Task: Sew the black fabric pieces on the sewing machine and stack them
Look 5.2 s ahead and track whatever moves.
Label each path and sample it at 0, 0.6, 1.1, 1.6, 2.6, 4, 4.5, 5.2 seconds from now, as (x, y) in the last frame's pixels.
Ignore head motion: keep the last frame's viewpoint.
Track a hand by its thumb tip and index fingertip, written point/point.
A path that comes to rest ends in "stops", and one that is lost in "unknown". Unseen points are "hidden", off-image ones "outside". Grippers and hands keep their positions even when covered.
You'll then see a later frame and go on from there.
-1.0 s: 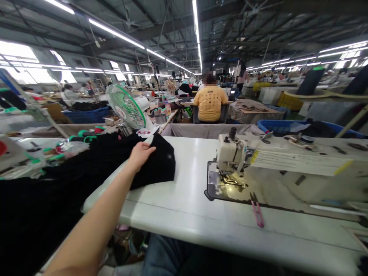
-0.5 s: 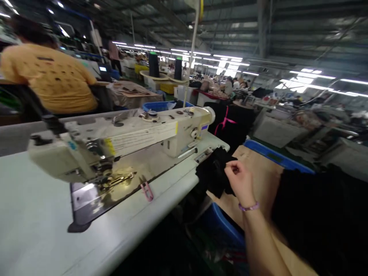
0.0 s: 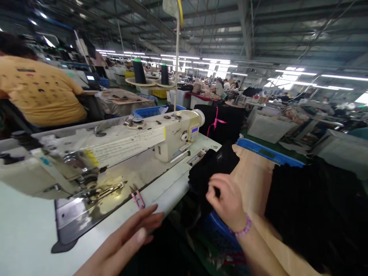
black fabric piece with label: (204, 180) (129, 257) outside outside outside outside outside outside
left hand: (145, 227)/(153, 210) (120, 243)/(120, 232) outside outside outside outside outside (46, 273)/(62, 274)
right hand: (213, 187)/(208, 187) (163, 255)/(155, 260) (120, 243)/(121, 236) (106, 257)/(123, 245) (90, 273)/(100, 254) (90, 270)/(97, 262) (112, 235)/(112, 232) (64, 275)/outside

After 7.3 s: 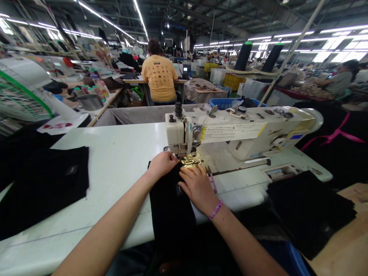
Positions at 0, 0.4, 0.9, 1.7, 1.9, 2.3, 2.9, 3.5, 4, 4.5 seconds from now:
black fabric piece with label: (171, 203) (171, 200) (167, 193) (161, 191) (160, 191) (158, 189) (157, 191) (154, 193) (154, 194) (161, 195)
left hand: (175, 161)/(173, 165) (174, 158)/(173, 162) (151, 215)/(152, 209) (149, 242)/(149, 236) (149, 239)/(150, 234) (143, 240)/(146, 235) (147, 241)/(145, 231) (138, 242)/(142, 243) (137, 248)/(145, 245) (142, 242)/(140, 263)
right hand: (178, 182)/(177, 174) (179, 180)/(177, 172) (185, 227)/(168, 217) (167, 231)/(164, 233) (163, 229)/(154, 226) (160, 229)/(153, 232) (167, 219)/(159, 221) (150, 237)/(141, 238) (149, 243)/(139, 247) (153, 245)/(143, 249)

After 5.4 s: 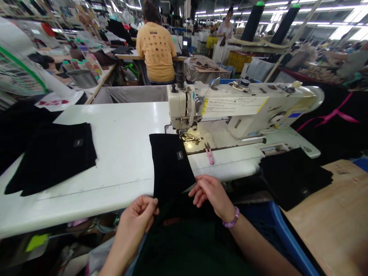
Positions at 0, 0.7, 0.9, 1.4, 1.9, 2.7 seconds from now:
black fabric piece with label: (170, 166) (171, 161) (170, 161) (168, 156) (165, 148) (164, 136)
left hand: (161, 198)/(155, 211) (181, 191)/(183, 186) (183, 188)/(188, 182) (184, 176)/(189, 168) (183, 168)/(186, 158) (179, 156)/(182, 154)
right hand: (193, 179)/(193, 186) (190, 178)/(191, 188) (194, 177)/(192, 187) (192, 185)/(189, 186) (191, 180)/(186, 181) (185, 155)/(182, 156)

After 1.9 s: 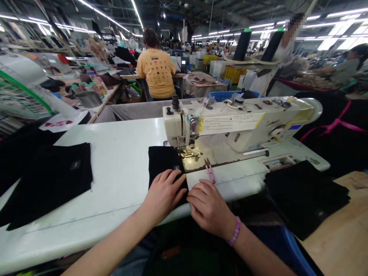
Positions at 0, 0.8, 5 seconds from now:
black fabric piece with label: (164, 167) (163, 154) hidden
black fabric piece with label: (306, 195) (306, 195) (288, 194)
left hand: (183, 188)/(186, 177) (179, 176)/(182, 172) (203, 195)/(207, 175)
right hand: (192, 204)/(186, 205) (185, 174)/(182, 174) (320, 192)/(311, 182)

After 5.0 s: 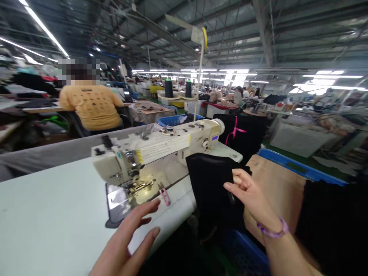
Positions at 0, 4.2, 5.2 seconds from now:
black fabric piece with label: (213, 192) (95, 272) (101, 273)
left hand: (150, 229)/(153, 205) outside unknown
right hand: (224, 183)/(223, 177) (159, 195)/(161, 206) (159, 202)/(160, 197)

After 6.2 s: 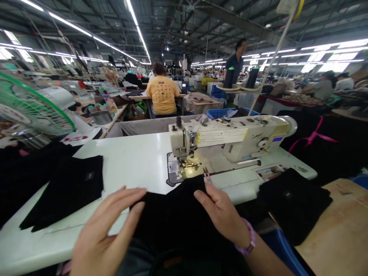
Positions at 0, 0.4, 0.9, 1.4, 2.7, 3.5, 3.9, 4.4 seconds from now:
black fabric piece with label: (173, 219) (184, 227) (188, 228) (199, 227) (185, 203) (172, 202) (170, 209) (171, 204)
left hand: (148, 206)/(151, 192) (182, 195)/(191, 188) (184, 198)/(191, 190) (189, 196)/(196, 187) unknown
right hand: (196, 192)/(196, 202) (191, 200)/(190, 203) (191, 198)/(195, 190) (199, 192)/(199, 190) (210, 173)/(205, 165) (184, 199)/(183, 200) (188, 205)/(183, 196) (184, 198)/(182, 189)

